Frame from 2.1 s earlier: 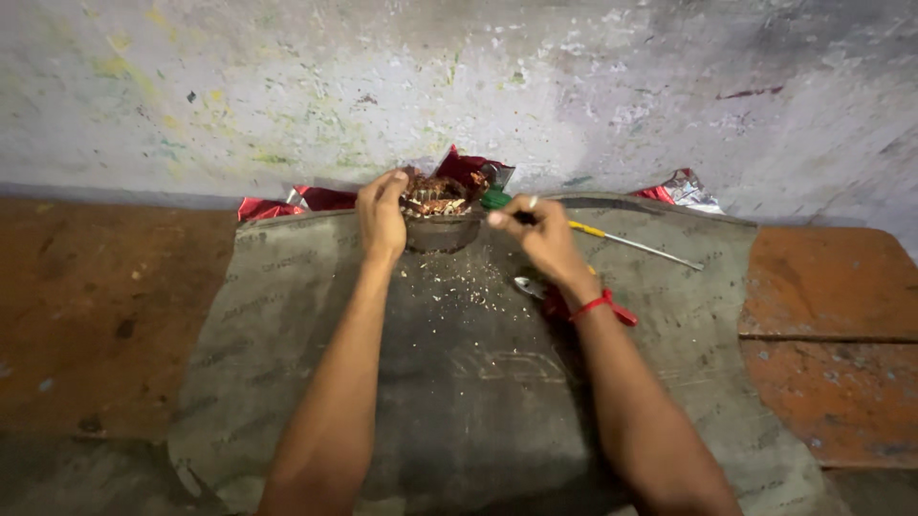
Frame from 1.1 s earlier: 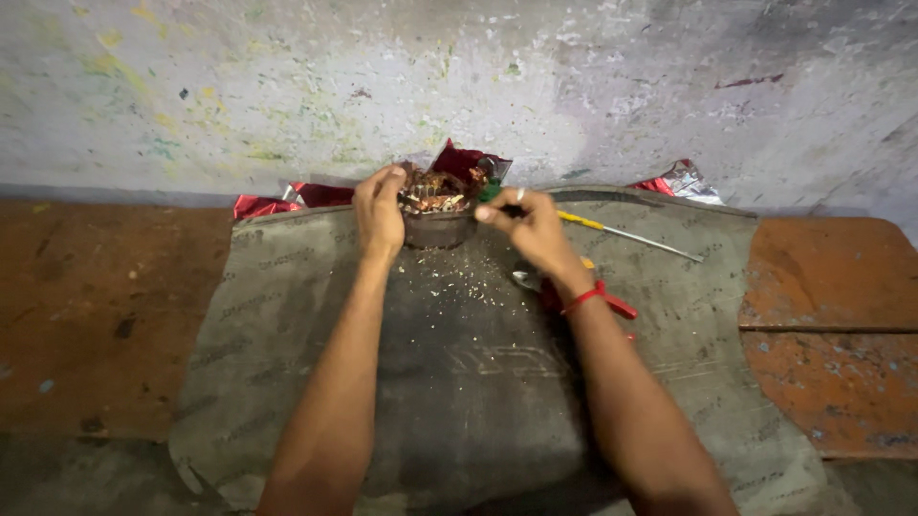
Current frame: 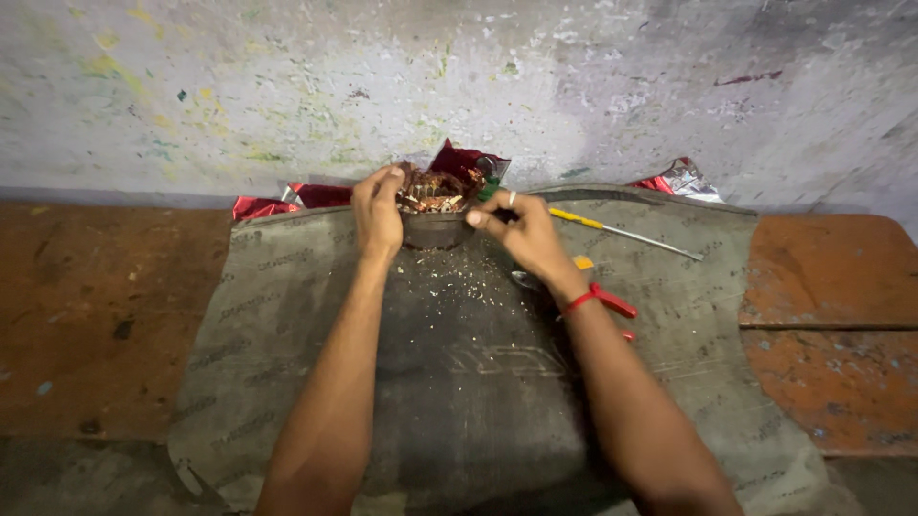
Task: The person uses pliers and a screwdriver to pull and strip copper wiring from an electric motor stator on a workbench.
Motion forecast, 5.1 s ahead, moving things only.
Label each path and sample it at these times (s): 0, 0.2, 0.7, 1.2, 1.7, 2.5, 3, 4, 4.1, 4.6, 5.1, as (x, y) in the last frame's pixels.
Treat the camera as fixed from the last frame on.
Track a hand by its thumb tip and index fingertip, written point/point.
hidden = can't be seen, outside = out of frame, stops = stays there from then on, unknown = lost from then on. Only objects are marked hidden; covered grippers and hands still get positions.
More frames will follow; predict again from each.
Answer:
thin hacksaw blade: (450, 216) (473, 212) (456, 215) (457, 214) (471, 211) (472, 210) (463, 215) (458, 217) (457, 217) (474, 212) (462, 215)
right hand: (476, 218)/(483, 219) (494, 211)/(500, 213) (481, 216)/(486, 219) (478, 215)/(483, 216) (492, 212)/(496, 215) (497, 208)/(504, 215) (489, 215)/(493, 218) (484, 218)/(487, 219) (480, 218)/(484, 218) (494, 210)/(499, 214) (485, 215)/(490, 217)

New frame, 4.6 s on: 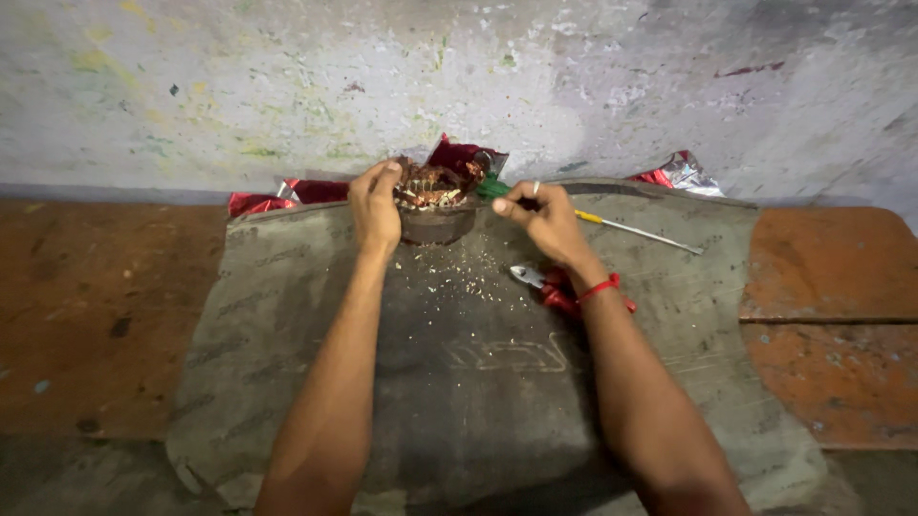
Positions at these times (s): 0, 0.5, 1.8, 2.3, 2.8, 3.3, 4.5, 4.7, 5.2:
thin hacksaw blade: (472, 208) (460, 211) (469, 208) (451, 214) (469, 207) (468, 206) (470, 208) (454, 212) (471, 210)
right hand: (493, 206)/(498, 210) (484, 211)/(489, 213) (490, 207)/(495, 209) (476, 216)/(481, 213) (489, 206)/(493, 207) (489, 205)/(495, 208) (491, 207)/(495, 210) (474, 217)/(476, 216) (492, 207)/(496, 208)

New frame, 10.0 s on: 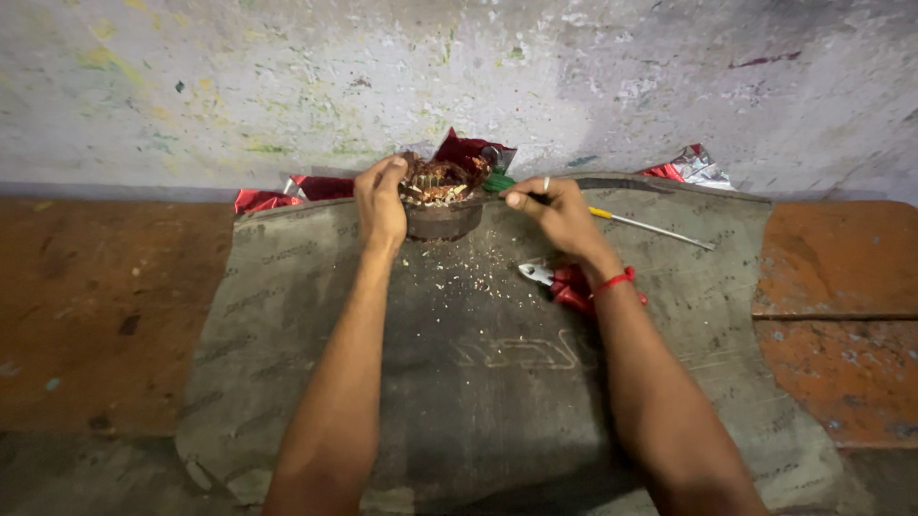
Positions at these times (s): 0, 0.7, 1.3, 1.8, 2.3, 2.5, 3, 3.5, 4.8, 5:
thin hacksaw blade: (483, 201) (483, 198) (484, 199) (473, 201) (475, 199) (466, 204) (478, 201) (459, 206) (477, 205) (459, 207)
right hand: (507, 199)/(502, 194) (506, 200)/(501, 193) (507, 198)/(501, 191) (501, 202)/(497, 197) (499, 203)/(495, 197) (495, 206)/(491, 200) (500, 199)/(496, 194) (490, 210)/(486, 204) (500, 202)/(496, 196) (483, 212)/(481, 205)

